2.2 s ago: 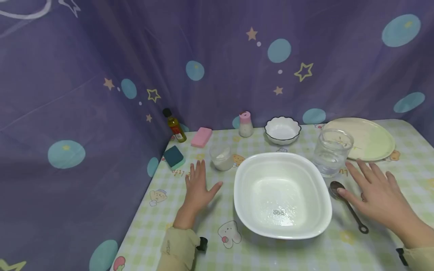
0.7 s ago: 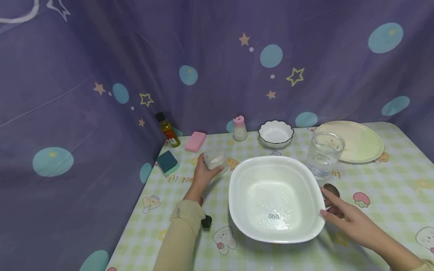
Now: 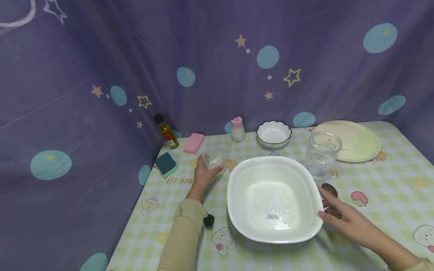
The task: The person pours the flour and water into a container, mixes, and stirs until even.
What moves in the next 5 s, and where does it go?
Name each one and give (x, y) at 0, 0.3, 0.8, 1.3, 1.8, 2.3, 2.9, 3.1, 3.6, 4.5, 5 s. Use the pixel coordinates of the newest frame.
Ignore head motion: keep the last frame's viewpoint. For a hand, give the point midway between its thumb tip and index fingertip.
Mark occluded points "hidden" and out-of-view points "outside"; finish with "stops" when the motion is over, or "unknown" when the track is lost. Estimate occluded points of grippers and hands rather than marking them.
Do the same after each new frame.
small clear cup of flour: (214, 160) (215, 159) (210, 159) (206, 157) (206, 157) (213, 155) (228, 159) (231, 159) (243, 164) (249, 168) (255, 171)
left hand: (209, 160) (210, 160) (205, 160) (201, 158) (202, 156) (209, 156) (224, 159) (226, 160) (236, 164) (241, 166) (245, 168)

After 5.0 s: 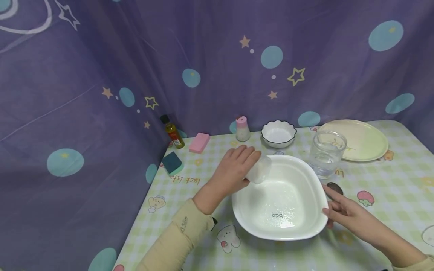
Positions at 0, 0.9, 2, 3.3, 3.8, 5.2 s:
small clear cup of flour: (258, 169) (262, 172) (263, 177) (266, 181) (268, 184) (251, 161)
left hand: (249, 167) (254, 169) (263, 169) (264, 174) (264, 177) (246, 161)

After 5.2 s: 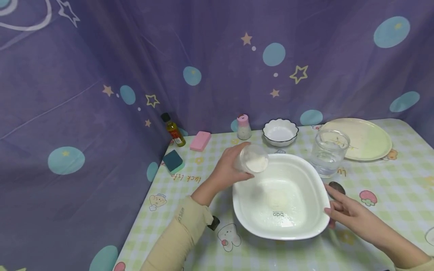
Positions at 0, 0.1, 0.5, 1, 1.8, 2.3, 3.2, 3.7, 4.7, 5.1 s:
small clear cup of flour: (253, 160) (249, 157) (235, 148) (219, 144) (222, 156) (223, 160) stops
left hand: (247, 160) (243, 156) (230, 148) (215, 143) (216, 152) (217, 155) (216, 157) (210, 159) (236, 197) (238, 200)

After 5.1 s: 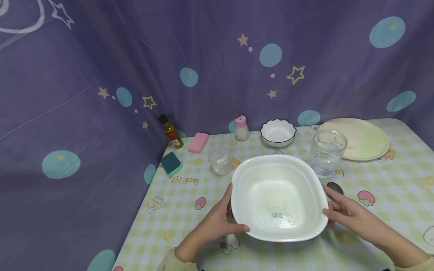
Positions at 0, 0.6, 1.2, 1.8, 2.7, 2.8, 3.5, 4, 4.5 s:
right hand: (318, 197) (326, 184) (342, 164) (334, 152) (324, 151) (324, 151) (320, 151) (321, 149) (326, 146)

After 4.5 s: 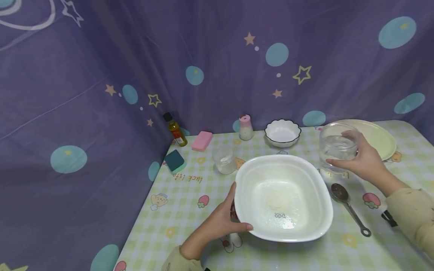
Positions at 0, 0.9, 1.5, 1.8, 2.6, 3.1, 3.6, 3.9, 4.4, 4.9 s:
large clear glass of water: (338, 149) (326, 150) (318, 155) (315, 157) (309, 161) (307, 162) stops
right hand: (332, 147) (322, 154) (316, 158) (314, 158) (311, 161) stops

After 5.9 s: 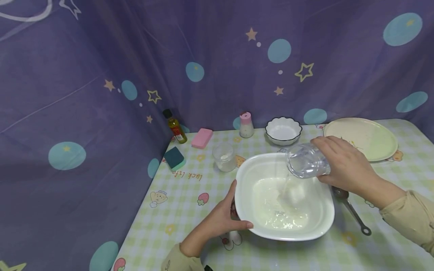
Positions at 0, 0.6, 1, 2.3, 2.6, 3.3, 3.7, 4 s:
large clear glass of water: (308, 161) (308, 160) (311, 157) (336, 144) (335, 147) stops
right hand: (310, 159) (310, 159) (311, 157) (329, 141) (329, 144) (328, 146) stops

